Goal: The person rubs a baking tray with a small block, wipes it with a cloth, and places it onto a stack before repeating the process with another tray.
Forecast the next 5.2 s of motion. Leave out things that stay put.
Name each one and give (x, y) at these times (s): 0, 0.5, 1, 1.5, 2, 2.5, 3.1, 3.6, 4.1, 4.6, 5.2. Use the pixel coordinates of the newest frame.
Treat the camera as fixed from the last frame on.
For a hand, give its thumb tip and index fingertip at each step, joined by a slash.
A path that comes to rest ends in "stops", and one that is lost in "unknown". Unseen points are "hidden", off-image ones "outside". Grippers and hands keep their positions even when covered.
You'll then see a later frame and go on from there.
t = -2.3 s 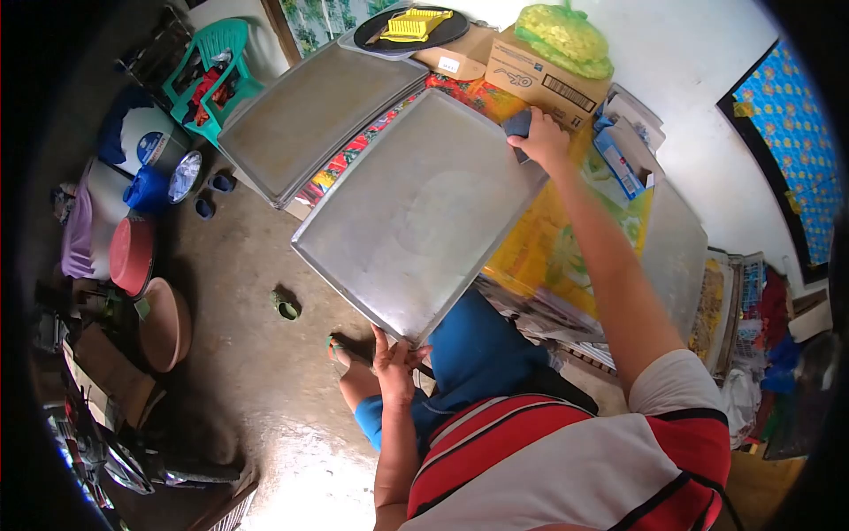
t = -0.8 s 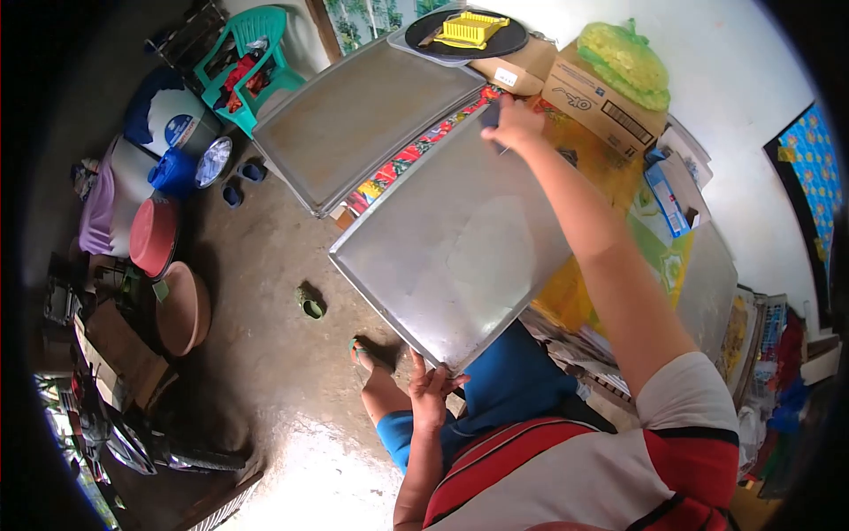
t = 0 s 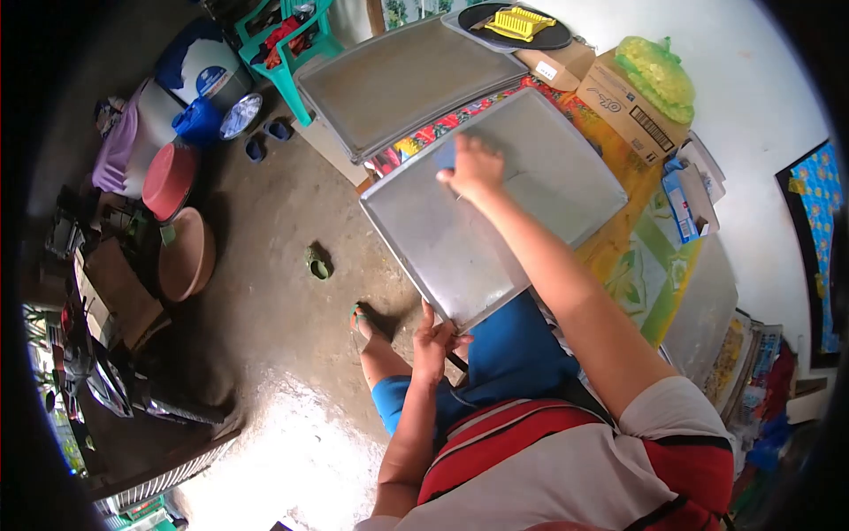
silver metal baking tray: (491, 206) (489, 200) (497, 202) (498, 203) (497, 200) (494, 199) (502, 201) (506, 200) (508, 192) stops
small dark scraper block: (447, 158) (518, 196) (454, 228) (426, 222) (425, 183) (513, 187) (508, 235) (474, 237) (403, 256) (419, 235) (539, 226)
left hand: (449, 323)/(426, 300) (458, 312)/(435, 286) (465, 312)/(453, 289) (460, 310)/(455, 294) (462, 313)/(462, 307) (464, 323)/(465, 304) (470, 331)/(474, 295) (463, 332)/(469, 305) (474, 337)/(479, 305) (479, 341)/(484, 303) (476, 333)/(477, 293)
right hand: (440, 175)/(459, 140) (505, 208)/(533, 172) (459, 247)/(475, 203) (419, 243)/(440, 196) (418, 202)/(436, 162) (499, 198)/(529, 166) (498, 255)/(527, 218) (472, 262)/(492, 212) (411, 266)/(421, 229) (448, 243)/(446, 232) (531, 248)/(564, 220)

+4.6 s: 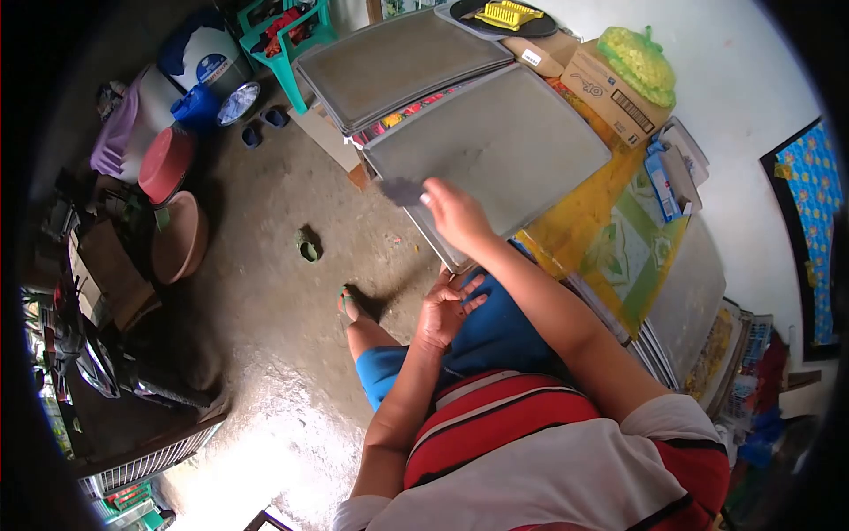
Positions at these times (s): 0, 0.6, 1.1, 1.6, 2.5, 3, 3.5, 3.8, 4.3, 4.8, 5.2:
small dark scraper block: (402, 191) (519, 193) (517, 185) (525, 190) (533, 191) (561, 192) (553, 208) (554, 208) (547, 216) (540, 219) (506, 231)
left hand: (458, 296)/(464, 262) (455, 288)/(457, 253) (450, 284)/(457, 255) (448, 284)/(454, 253) (446, 280)/(451, 253) (444, 279)/(450, 253) (445, 278)/(452, 252) (448, 279)/(453, 253) (454, 280)/(461, 255) (454, 281)/(459, 254) (454, 287)/(460, 259)
right hand: (429, 199)/(428, 189) (511, 212)/(544, 189) (501, 204)/(538, 182) (508, 208)/(543, 189) (522, 206)/(556, 186) (550, 201)/(577, 184) (543, 220)/(573, 203) (548, 221)/(575, 202) (539, 232)/(568, 212) (534, 236)/(562, 212) (502, 249)/(529, 219)

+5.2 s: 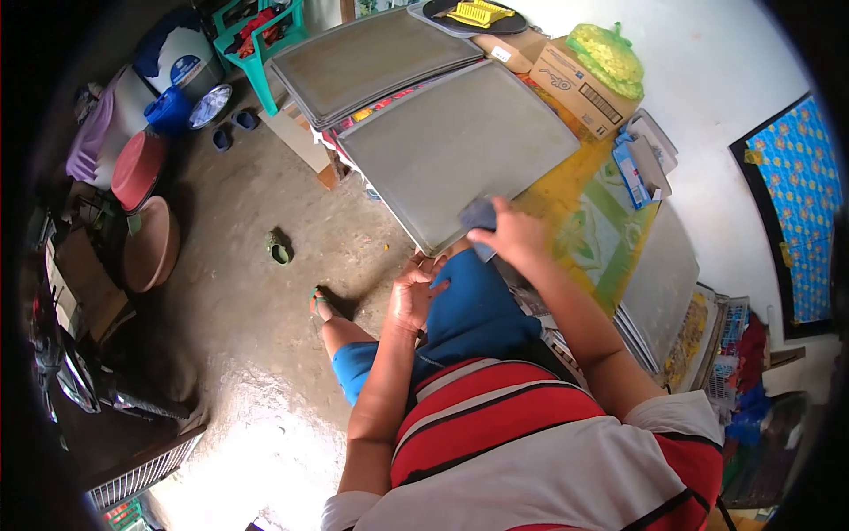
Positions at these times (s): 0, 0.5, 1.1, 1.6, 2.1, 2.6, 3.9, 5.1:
small dark scraper block: (478, 218) (445, 233) (437, 203) (451, 197) (428, 211) (440, 190) (405, 210) (562, 145)
right hand: (474, 236)/(500, 207) (449, 249)/(462, 208) (436, 227)/(457, 186) (445, 217)/(471, 187) (430, 231)/(453, 190) (430, 213)/(460, 178) (403, 232)/(428, 190) (545, 153)/(576, 144)

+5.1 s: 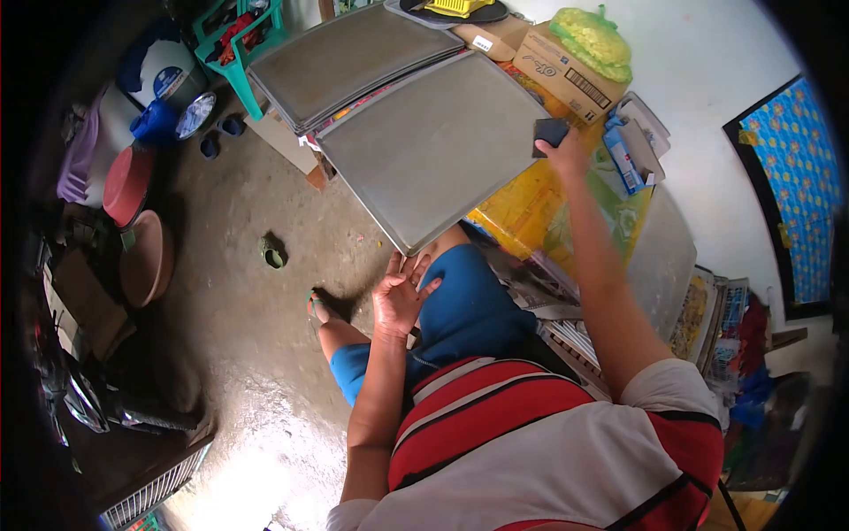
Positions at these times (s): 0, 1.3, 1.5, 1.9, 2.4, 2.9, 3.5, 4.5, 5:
small dark scraper block: (549, 133) (575, 133) (527, 136) (519, 142) (570, 126) (523, 110) (574, 117) (546, 132) (553, 110)
left hand: (401, 276)/(408, 243) (401, 258)/(400, 243) (397, 256)/(400, 243) stops
right hand: (532, 143)/(564, 131) (558, 139)/(587, 138) (516, 154)/(546, 131) (508, 162)/(539, 134) (549, 135)/(584, 125) (511, 128)/(542, 110) (562, 131)/(595, 114) (539, 144)/(567, 120) (544, 127)/(573, 101)

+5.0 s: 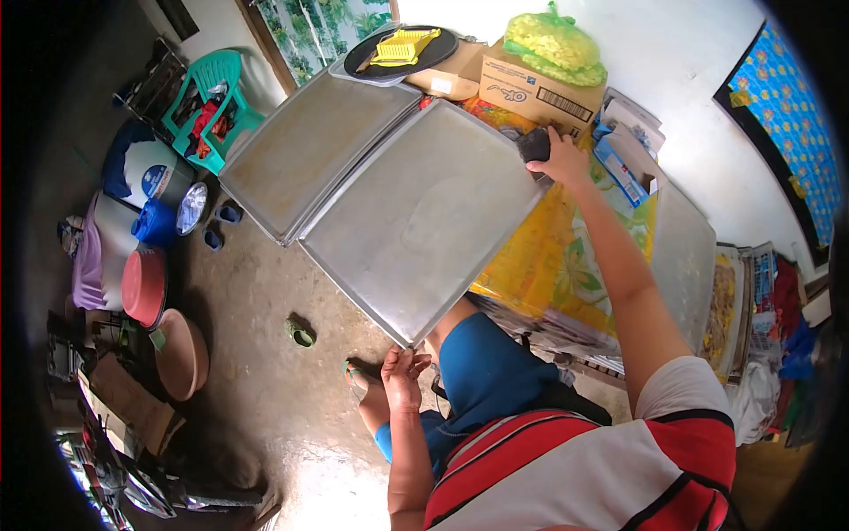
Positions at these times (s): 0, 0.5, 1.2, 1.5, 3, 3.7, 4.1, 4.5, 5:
silver metal baking tray: (424, 216) (416, 215) (421, 219) (431, 229) (440, 277) (435, 263) (440, 262) (439, 261) (430, 258)
small dark scraper block: (533, 146) (484, 114) (411, 241) (558, 221) (595, 225) stops
grey wiping cloth: (509, 133) (509, 133) (509, 133) (509, 133) (496, 201) (399, 236) (325, 353) (376, 276) (437, 200)
left hand: (407, 351)/(406, 341) (408, 352)/(396, 336) (403, 344)/(397, 323) (393, 317)/(406, 305) (407, 370)/(401, 353) (408, 360)/(365, 339) (408, 355)/(389, 340) (355, 336)/(365, 323) (372, 327)/(371, 321)
right hand: (528, 168)/(552, 127) (482, 132)/(502, 95) (420, 262)/(428, 213) (554, 226)/(577, 209) (493, 191)/(503, 140) (374, 223)/(386, 183) (299, 332)/(288, 329) (350, 242)/(343, 222) (439, 169)/(443, 158)

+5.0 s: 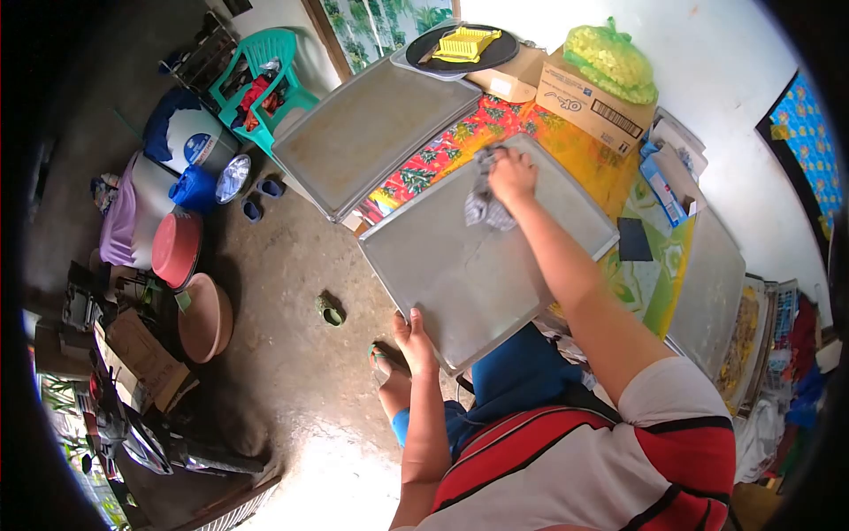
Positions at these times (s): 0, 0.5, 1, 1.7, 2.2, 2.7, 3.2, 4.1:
silver metal baking tray: (483, 250) (478, 255) (486, 263) (496, 232) (496, 232) (496, 232) (491, 223) (493, 224)
grey wiping cloth: (488, 196) (540, 203) (576, 288) (410, 341) (373, 318) (508, 236) (467, 211) (441, 249)
left hand: (415, 310)/(413, 305) (414, 309)/(415, 308) (413, 306)/(412, 302) (344, 295)/(376, 273) (365, 353)/(346, 328) (386, 339)/(383, 346) (442, 321)/(425, 302) (439, 341)/(414, 309)
right hand: (495, 167)/(499, 156) (547, 172)/(554, 160) (581, 261)/(593, 255) (393, 300)/(401, 275) (357, 279)/(360, 277) (508, 178)/(512, 173) (455, 236)/(468, 205) (436, 231)/(444, 204)

